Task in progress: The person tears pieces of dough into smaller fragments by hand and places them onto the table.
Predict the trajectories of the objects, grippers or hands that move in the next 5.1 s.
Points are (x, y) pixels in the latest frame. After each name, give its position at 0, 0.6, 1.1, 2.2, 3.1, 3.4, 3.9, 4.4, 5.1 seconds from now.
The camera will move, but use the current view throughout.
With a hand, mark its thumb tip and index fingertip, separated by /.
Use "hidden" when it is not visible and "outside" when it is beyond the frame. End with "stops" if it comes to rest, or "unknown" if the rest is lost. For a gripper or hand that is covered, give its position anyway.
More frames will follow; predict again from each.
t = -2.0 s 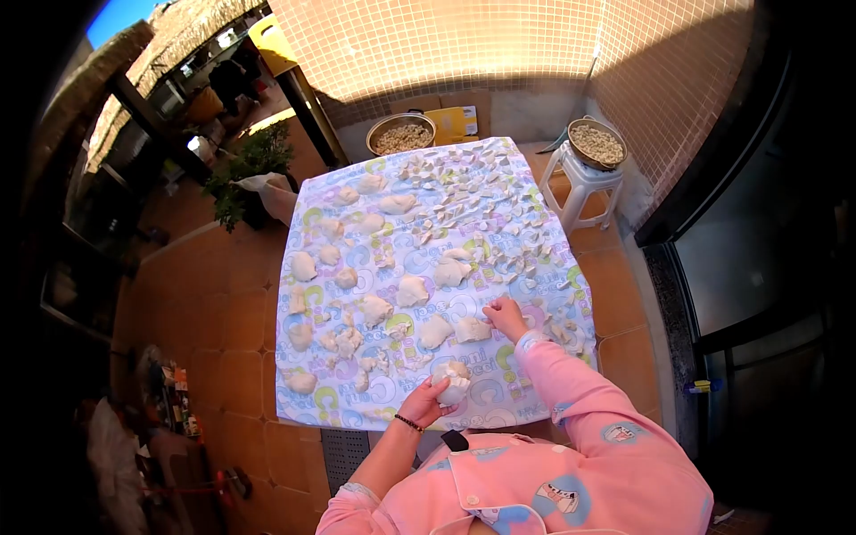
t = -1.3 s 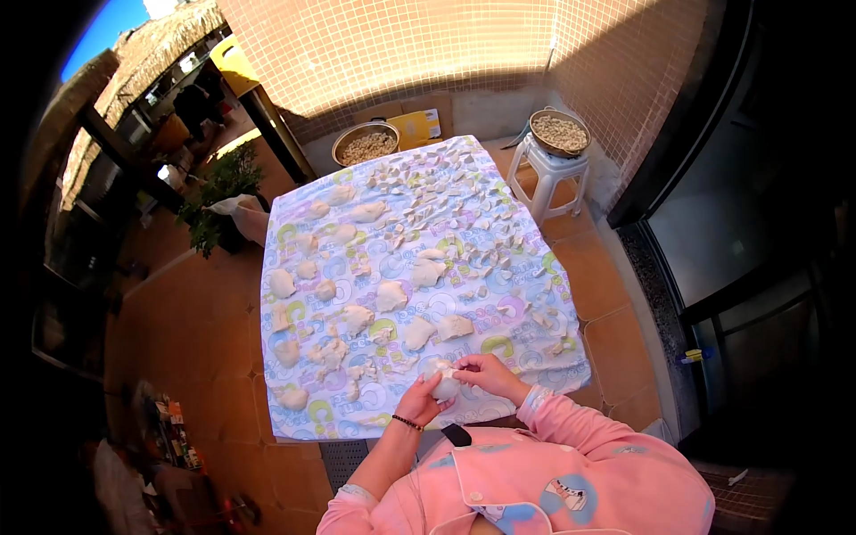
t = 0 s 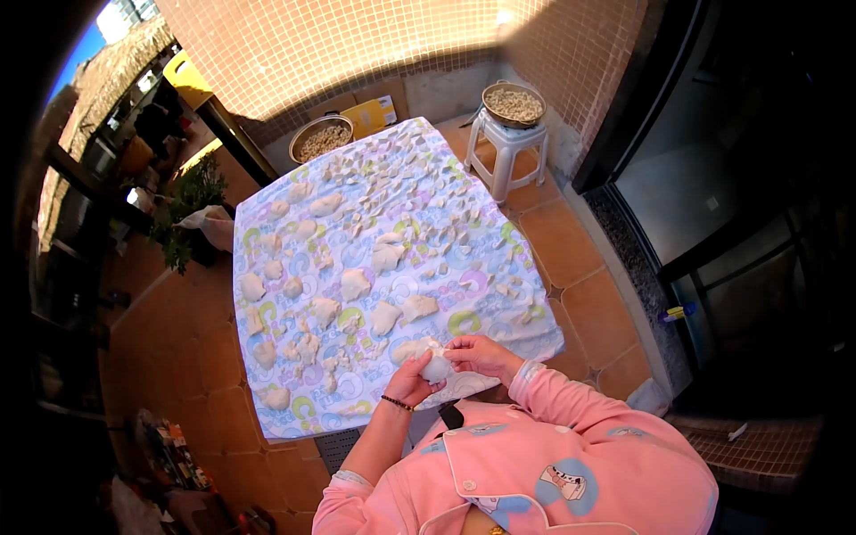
white dough lump: (436, 365) (446, 351) (449, 344) (458, 334) (441, 335) (451, 342) (451, 355) (432, 363) (441, 353)
left hand: (426, 354)/(432, 349) (440, 342)/(441, 337) (443, 337)/(443, 331) (462, 329)/(460, 324) (435, 331)/(434, 324) (456, 339)/(452, 331) (453, 348)/(455, 342) (429, 355)/(429, 350) (433, 347)/(433, 339)
right hand: (449, 352)/(447, 352) (492, 268)/(492, 272) (488, 258)/(487, 253) (478, 275)/(479, 283) (460, 324)/(455, 316) (462, 332)/(460, 328) (461, 341)/(465, 348) (492, 305)/(494, 309) (459, 339)/(454, 328)

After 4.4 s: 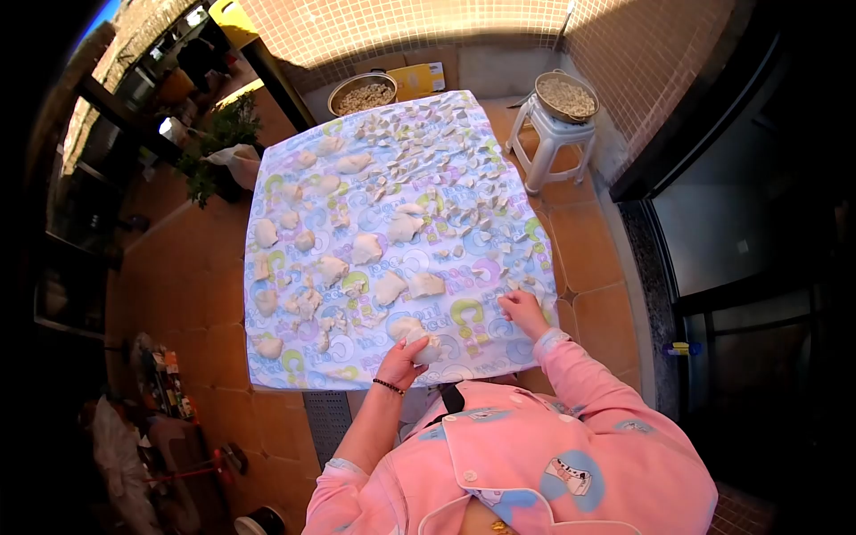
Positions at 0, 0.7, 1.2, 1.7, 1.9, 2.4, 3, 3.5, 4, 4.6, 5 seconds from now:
white dough lump: (424, 348) (434, 341) (443, 340) (445, 340) (443, 336) (419, 341) (404, 329) (386, 343) (393, 337) (403, 318) (403, 310)
left hand: (423, 339)/(424, 334) (428, 334)/(430, 325) (442, 338)/(445, 328) (442, 335)/(447, 327) (439, 329)/(444, 322) (417, 333)/(418, 327) (406, 329)/(408, 320) (388, 342)/(393, 331) (395, 334)/(399, 326) (404, 315)/(408, 308) (403, 307)/(406, 299)
right hand: (499, 300)/(500, 305) (456, 331)/(454, 318) (458, 339)/(457, 339) (460, 332)/(455, 334) (457, 324)/(455, 328) (457, 268)/(460, 261) (418, 337)/(415, 324) (399, 348)/(398, 338) (408, 339)/(406, 333) (417, 317)/(415, 314) (426, 296)/(419, 297)

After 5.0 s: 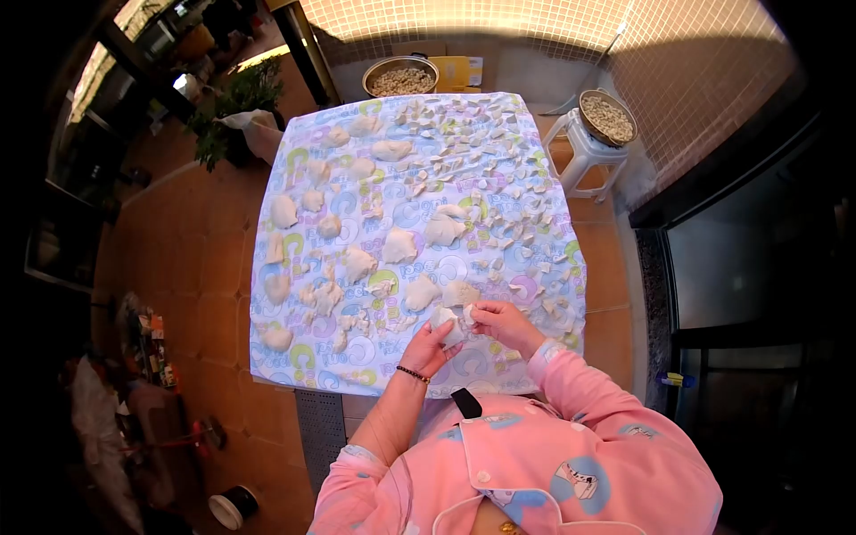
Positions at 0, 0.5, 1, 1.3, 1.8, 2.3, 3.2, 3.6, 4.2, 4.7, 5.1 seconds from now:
white dough lump: (447, 325) (434, 345) (442, 347) (451, 354) (467, 357) (458, 354) (463, 345) (471, 348) (467, 352) (468, 354) (474, 363)
left hand: (448, 322)/(451, 313) (437, 344)/(435, 333) (446, 346)/(447, 338) (455, 356)/(455, 349) (466, 352)/(469, 348) (462, 356)/(463, 349) (466, 346)/(467, 340) (475, 352)/(470, 342) (472, 354)/(470, 346) (472, 355)/(471, 345) (479, 367)/(477, 358)
right hand: (474, 313)/(465, 313) (474, 247)/(475, 245) (458, 348)/(458, 344) (466, 358)/(464, 355) (485, 353)/(481, 355) (515, 279)/(514, 279) (523, 278)/(525, 269) (483, 348)/(481, 351) (496, 305)/(501, 301) (476, 343)/(477, 343) (486, 355)/(485, 359)

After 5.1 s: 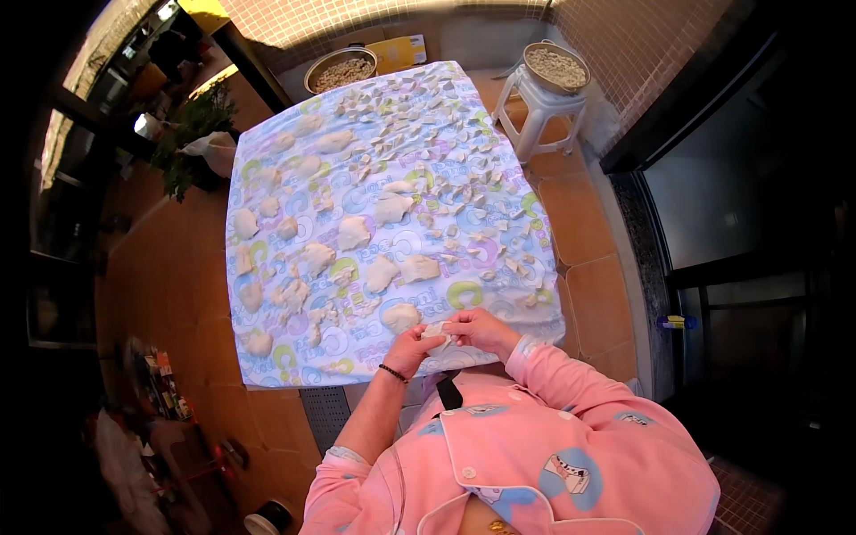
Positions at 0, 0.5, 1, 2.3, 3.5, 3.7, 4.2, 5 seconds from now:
white dough lump: (436, 334) (434, 330) (448, 323) (436, 320) (442, 322) stops
left hand: (441, 337)/(440, 329) (437, 327)/(439, 320) (449, 322)/(451, 314) (441, 313)/(445, 310) (446, 324)/(446, 313) stops
right hand: (447, 325)/(447, 329) (501, 283)/(508, 278) (463, 321)/(462, 314) (481, 299)/(484, 287) (519, 288)/(520, 279) (508, 295)/(509, 285) (467, 329)/(465, 325) (505, 301)/(507, 293)

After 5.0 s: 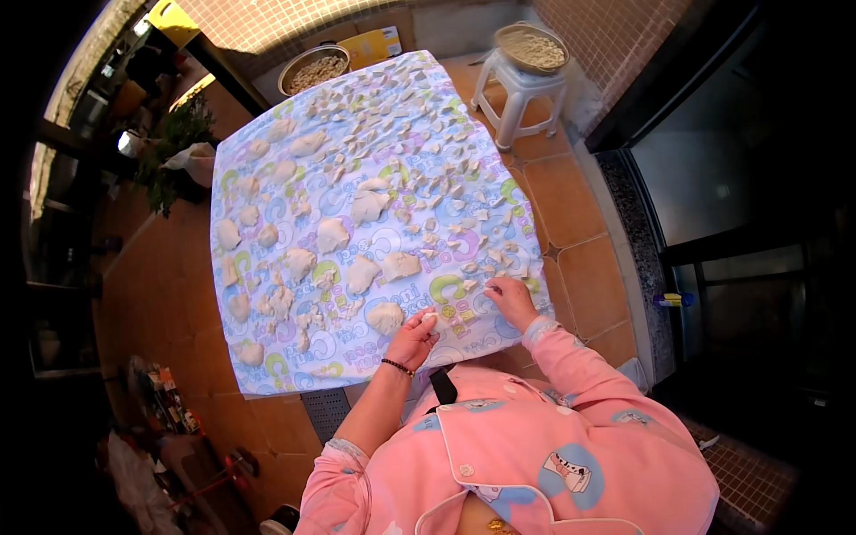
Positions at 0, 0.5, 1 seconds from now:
right hand: (488, 293)/(490, 285) (452, 320)/(450, 316) (467, 311)/(462, 306)

